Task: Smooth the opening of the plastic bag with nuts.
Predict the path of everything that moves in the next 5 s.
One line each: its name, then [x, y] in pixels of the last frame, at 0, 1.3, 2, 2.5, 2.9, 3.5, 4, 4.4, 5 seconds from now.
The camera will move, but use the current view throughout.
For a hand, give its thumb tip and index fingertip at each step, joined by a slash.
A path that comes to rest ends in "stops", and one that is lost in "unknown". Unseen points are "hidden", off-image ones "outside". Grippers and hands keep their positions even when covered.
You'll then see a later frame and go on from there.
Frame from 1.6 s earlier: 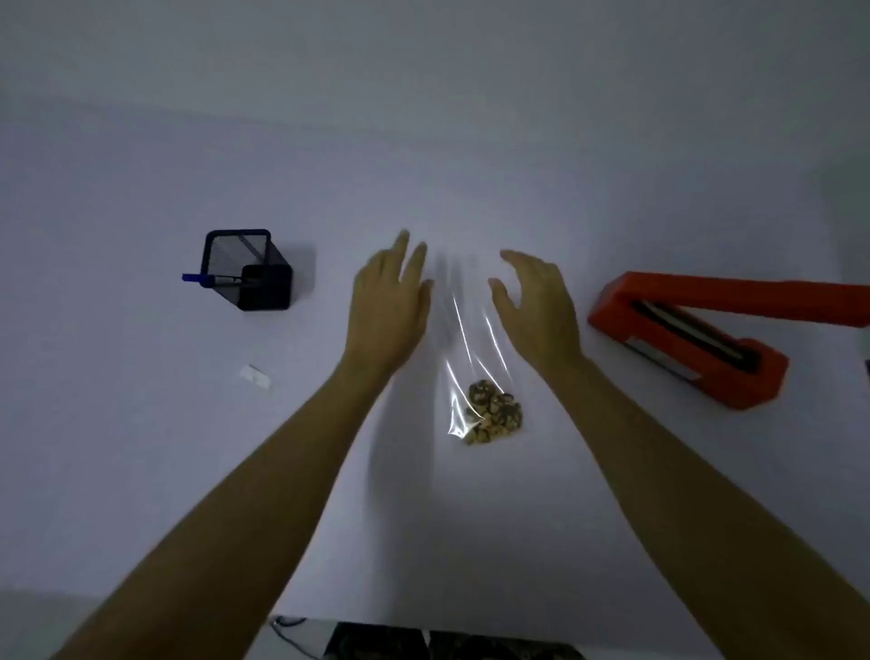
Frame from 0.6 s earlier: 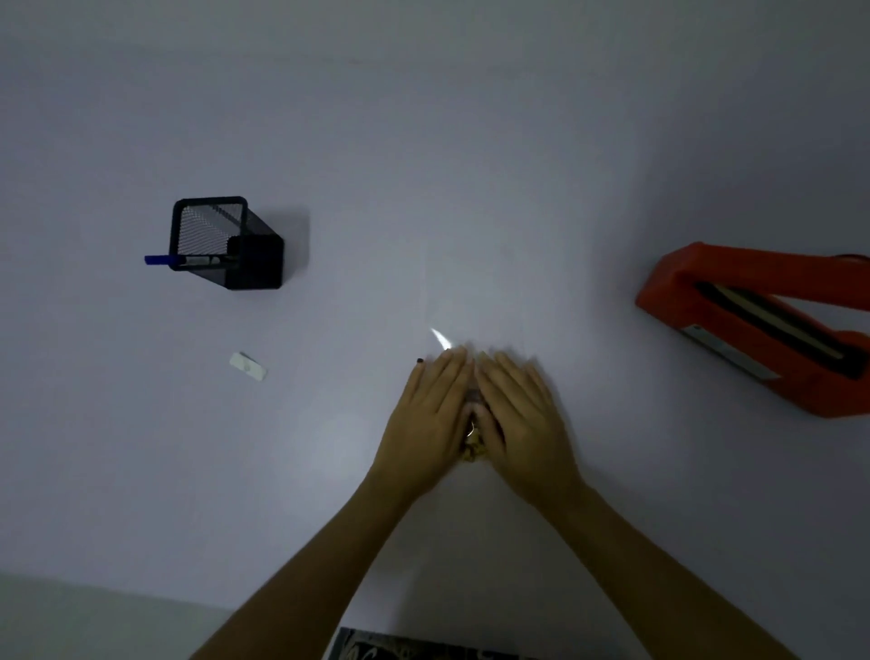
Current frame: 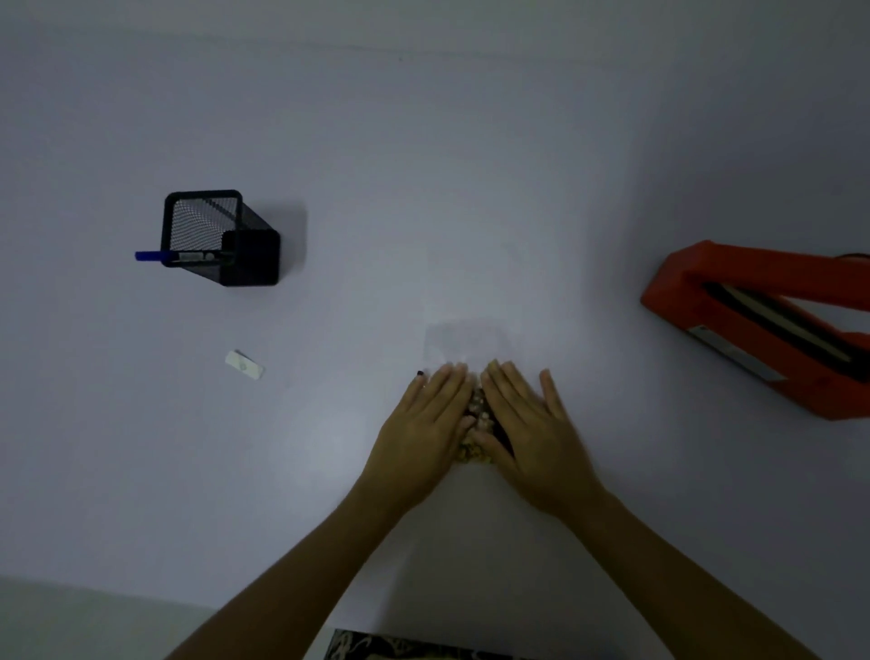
clear plastic bag with nuts: [476, 378] [477, 398] [468, 395] [462, 389] stops
left hand: [471, 415]/[465, 381] [492, 448]/[469, 394] [490, 453]/[466, 399] [487, 460]/[463, 404] [486, 461]/[460, 405] [489, 460]/[460, 404] [490, 455]/[461, 400] [488, 445]/[459, 391] [488, 445]/[459, 394]
right hand: [478, 426]/[487, 377] [511, 467]/[510, 421] [487, 392]/[471, 345] [479, 298]/[455, 254] [457, 341]/[420, 320] [454, 317]/[442, 268] [448, 340]/[437, 293] [471, 242]/[468, 196] [529, 419]/[513, 370]

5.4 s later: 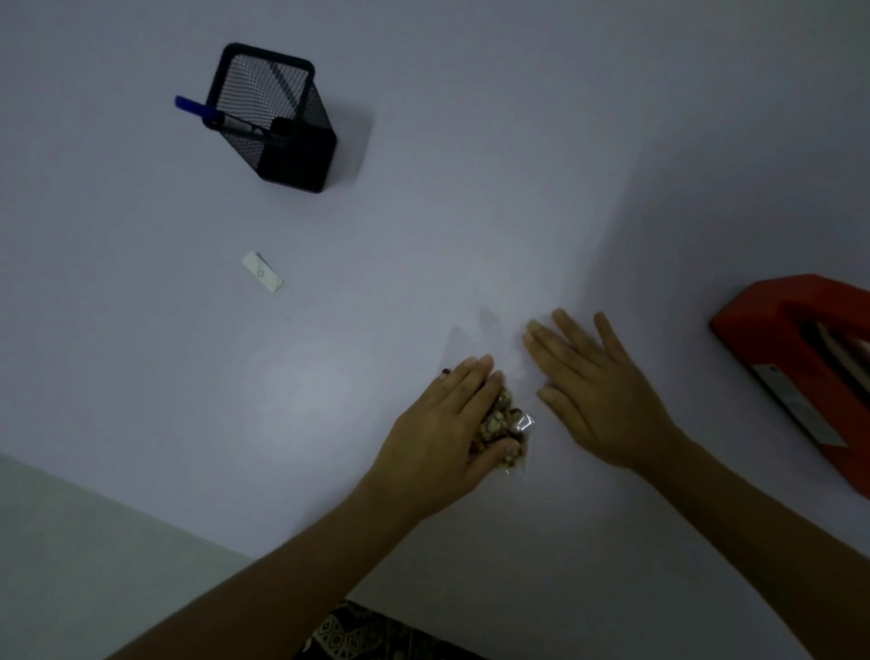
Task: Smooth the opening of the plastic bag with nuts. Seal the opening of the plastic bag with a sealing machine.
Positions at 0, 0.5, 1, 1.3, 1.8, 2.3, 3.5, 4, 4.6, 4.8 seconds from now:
clear plastic bag with nuts: [503, 365] [501, 360] [501, 349] [502, 363] [506, 372] [545, 434] [814, 503] [798, 495] [794, 498] [807, 503]
left hand: [514, 439]/[493, 372] [511, 435]/[492, 367] [508, 425]/[495, 358] [514, 439]/[498, 372] [468, 388]/[473, 393] [533, 343]/[535, 357] [822, 389]/[794, 406] [801, 391]/[779, 405] [811, 396]/[784, 411] [808, 396]/[783, 411]
right hand: [538, 382]/[530, 333] [543, 302]/[518, 263] [496, 287]/[477, 247] [574, 252]/[608, 210] [523, 368]/[540, 358] [573, 452]/[575, 441] outside/[845, 474] outside/[847, 468] outside/[840, 470] outside

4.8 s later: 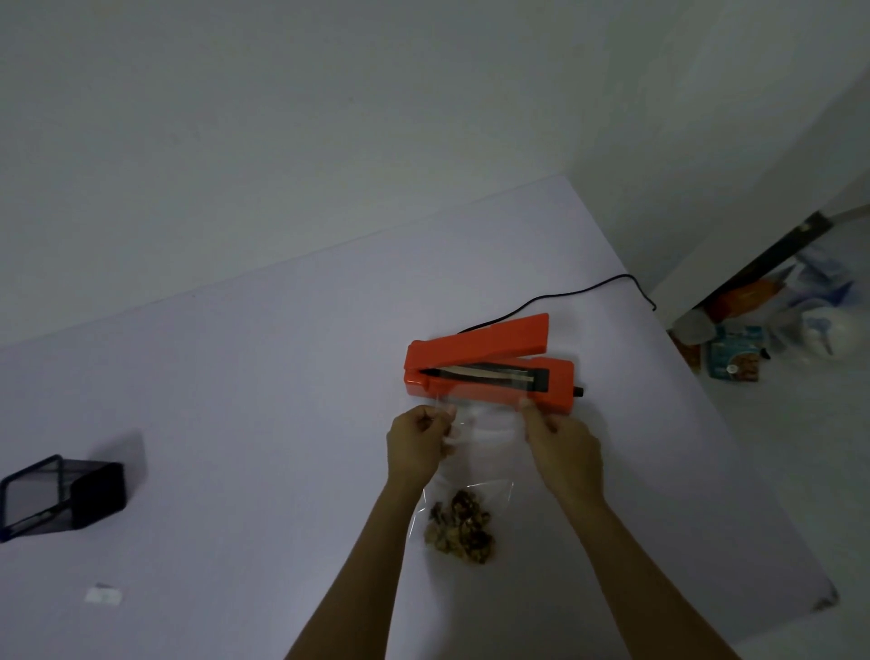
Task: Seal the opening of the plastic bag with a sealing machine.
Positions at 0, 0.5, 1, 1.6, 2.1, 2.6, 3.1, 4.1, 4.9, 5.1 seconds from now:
left hand: [449, 406]/[453, 420] [450, 406]/[453, 420] [450, 406]/[452, 422] [448, 406]/[450, 421] [448, 406]/[450, 421] [446, 405]/[450, 421] [413, 351]/[386, 345] [423, 350]/[409, 351] [403, 377]/[402, 383] [441, 426]/[438, 427]
right hand: [527, 398]/[525, 438] [550, 315]/[568, 315] [572, 337]/[575, 348] [578, 350]/[579, 355] [579, 364]/[580, 370] [578, 365]/[580, 374] [575, 367]/[575, 380] [574, 367]/[575, 381] [574, 368]/[576, 387] [577, 360]/[579, 381]

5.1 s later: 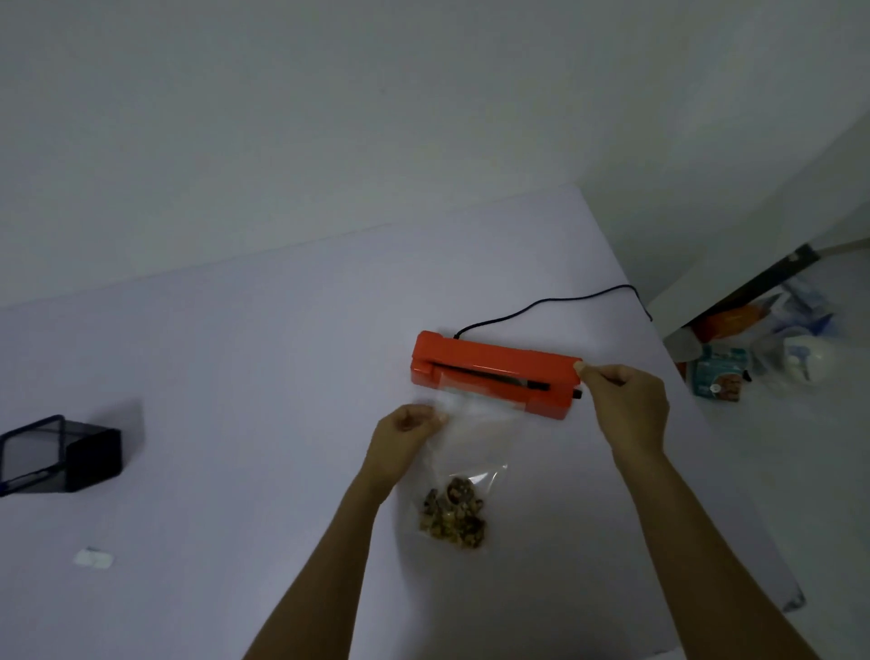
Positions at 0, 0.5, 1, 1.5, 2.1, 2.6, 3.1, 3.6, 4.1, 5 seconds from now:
clear plastic bag with nuts: [466, 464] [462, 463] [461, 463] [468, 464] [470, 438] [456, 415] [458, 408] [428, 424] [296, 509] [302, 522]
orange heat sealing machine: [495, 373] [456, 361] [472, 358] [479, 368] [480, 366] [475, 368] [476, 364] [480, 356] stops
left hand: [444, 415]/[440, 416] [443, 435]/[443, 433] [422, 377]/[407, 322] [436, 388]/[436, 356] [436, 398]/[436, 361] [436, 396]/[438, 359] [437, 386]/[428, 349] [415, 478]/[424, 468] [281, 547]/[282, 556] [294, 552]/[300, 516]
right hand: [582, 360]/[581, 380] [423, 265]/[414, 281] [557, 370]/[548, 389] [515, 407]/[508, 416] [510, 378]/[500, 380] [491, 366]/[480, 359] [509, 393]/[502, 393] [465, 403]/[457, 396] [326, 437]/[319, 431] [306, 521]/[335, 461]

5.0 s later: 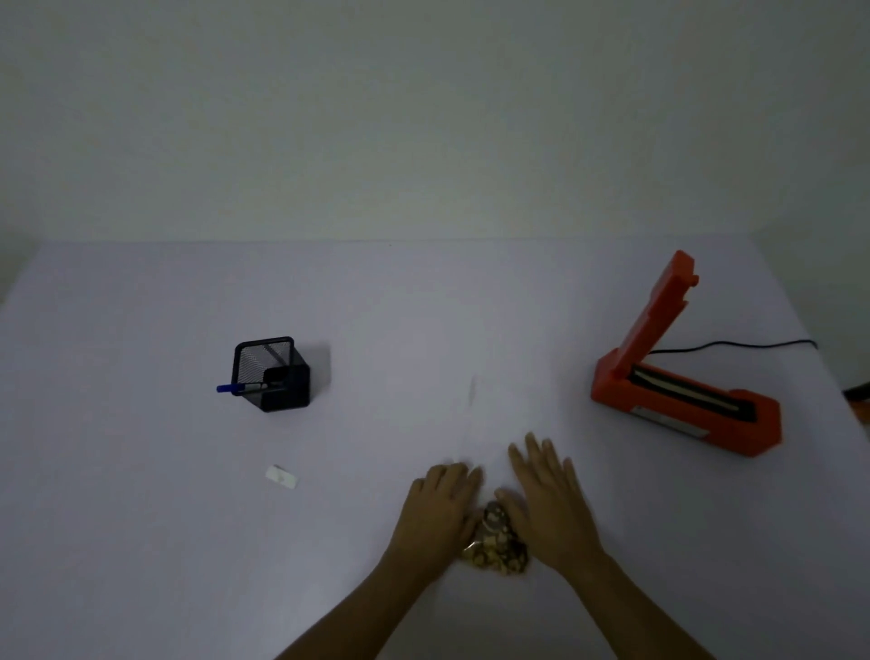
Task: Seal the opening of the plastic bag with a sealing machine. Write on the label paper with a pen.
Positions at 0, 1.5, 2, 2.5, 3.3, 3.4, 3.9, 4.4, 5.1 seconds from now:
clear plastic bag with nuts: [498, 487] [474, 468] stops
blue marker pen: [247, 388] [268, 382] [259, 382] [162, 354] [200, 420] [185, 420] [330, 448] [316, 517] [312, 521]
small blue pen cap: hidden hidden hidden [72, 297] outside outside [187, 478] [199, 479] [188, 479]
left hand: [480, 515]/[478, 484] [241, 420]/[243, 388] [231, 423]/[238, 390] [28, 273]/[86, 261] outside outside [172, 465]/[168, 488] [197, 469]/[199, 452] [272, 465]/[270, 459]
right hand: [504, 486]/[517, 441] [266, 381]/[270, 374] [243, 387]/[248, 383] [83, 300]/[62, 336] [132, 392]/[100, 412] [125, 418]/[100, 375] [293, 456]/[293, 456] [285, 524]/[298, 522] [282, 523]/[297, 521]

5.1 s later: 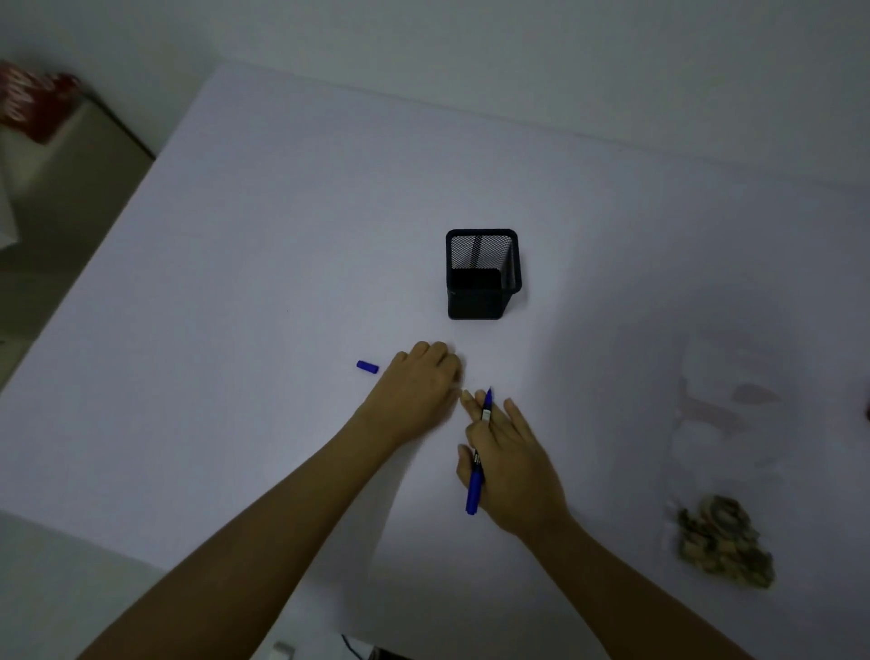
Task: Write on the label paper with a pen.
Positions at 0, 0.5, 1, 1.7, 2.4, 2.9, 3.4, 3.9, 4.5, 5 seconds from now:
blue marker pen: [480, 452] [481, 451] [501, 444] [485, 388] [484, 382] [495, 392] [509, 390] [508, 381] [502, 383] [500, 382]
small white label paper: [461, 389] [472, 387] [474, 390] hidden hidden hidden hidden [447, 378] stops
left hand: [456, 381]/[452, 373] [470, 380]/[460, 377] [467, 382]/[468, 382] [471, 427]/[471, 410] [465, 423]/[469, 406] [460, 413]/[463, 389] [451, 410]/[453, 384] stops
right hand: [460, 447]/[473, 449] [467, 445]/[476, 451] [465, 433]/[479, 429] [477, 391]/[474, 392] [451, 371]/[470, 385] [467, 350]/[466, 342] [458, 350]/[469, 375] stops

